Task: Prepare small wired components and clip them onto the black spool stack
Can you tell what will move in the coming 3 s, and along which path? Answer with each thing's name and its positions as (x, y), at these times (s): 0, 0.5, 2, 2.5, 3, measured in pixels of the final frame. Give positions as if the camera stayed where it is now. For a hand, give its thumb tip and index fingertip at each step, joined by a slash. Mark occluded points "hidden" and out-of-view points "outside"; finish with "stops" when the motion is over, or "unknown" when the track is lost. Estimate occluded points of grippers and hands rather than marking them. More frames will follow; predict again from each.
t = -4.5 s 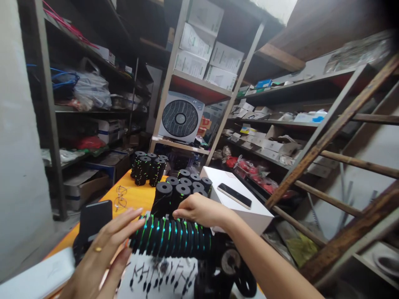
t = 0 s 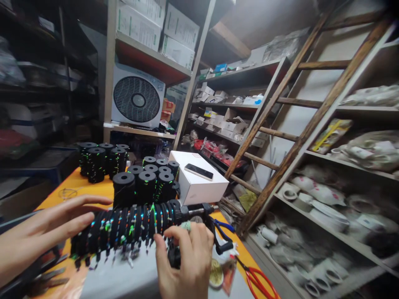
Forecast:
left hand: (82, 214)/(99, 203) (85, 215)/(102, 205) (83, 212)/(101, 204) (90, 208)/(106, 198) (88, 194)/(108, 190)
right hand: (165, 231)/(165, 240) (169, 224)/(165, 232) (179, 222)/(170, 222) (169, 222)/(158, 214) (167, 219)/(156, 200)

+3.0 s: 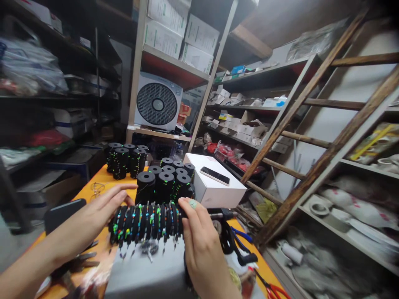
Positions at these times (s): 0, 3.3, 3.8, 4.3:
right hand: (188, 220)/(178, 201) (200, 295)/(188, 293) outside unknown

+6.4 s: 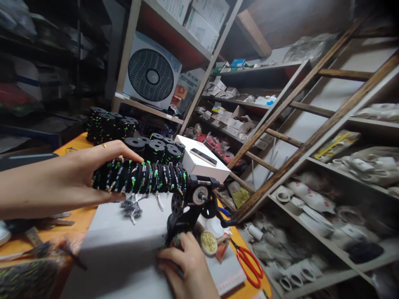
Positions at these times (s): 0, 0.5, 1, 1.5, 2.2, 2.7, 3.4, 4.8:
black spool stack on winder spindle: (140, 177) (142, 177) (144, 178) (132, 176) (130, 176) (129, 177) (130, 178) (126, 177)
right hand: (164, 263)/(156, 258) (164, 253)/(156, 253) (164, 234)/(154, 242) (138, 152)/(129, 157) (142, 165)/(134, 173) (139, 160)/(133, 164) (144, 160)/(136, 167) (143, 176)/(128, 181)

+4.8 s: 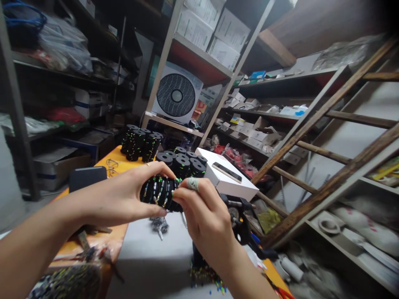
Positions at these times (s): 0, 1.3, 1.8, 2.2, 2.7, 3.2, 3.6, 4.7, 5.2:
black spool stack on winder spindle: (162, 193) hidden (178, 195) (181, 196) (188, 198) stops
right hand: (183, 195)/(169, 199) (201, 275)/(195, 284) unknown

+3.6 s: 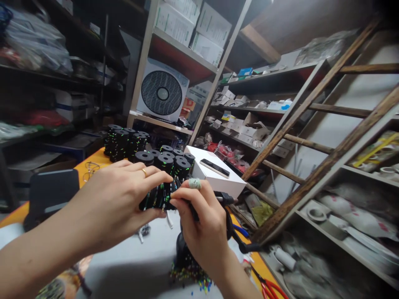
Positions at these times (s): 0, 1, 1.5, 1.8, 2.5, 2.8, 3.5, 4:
black spool stack on winder spindle: (160, 195) (164, 195) (164, 196) (162, 196) (168, 195) (172, 195) stops
left hand: (162, 206)/(169, 185) (160, 206)/(165, 189) (159, 204)/(166, 188) (162, 205)/(166, 187) (161, 207)/(167, 182) (162, 205)/(174, 183) (159, 205)/(185, 183) (166, 199)/(182, 186)
right hand: (179, 197)/(171, 201) (183, 201)/(169, 203) (184, 202)/(168, 202) (181, 204)/(166, 202) (190, 243)/(180, 223) (196, 294)/(191, 291) (207, 252)/(200, 262) (204, 201)/(195, 207)

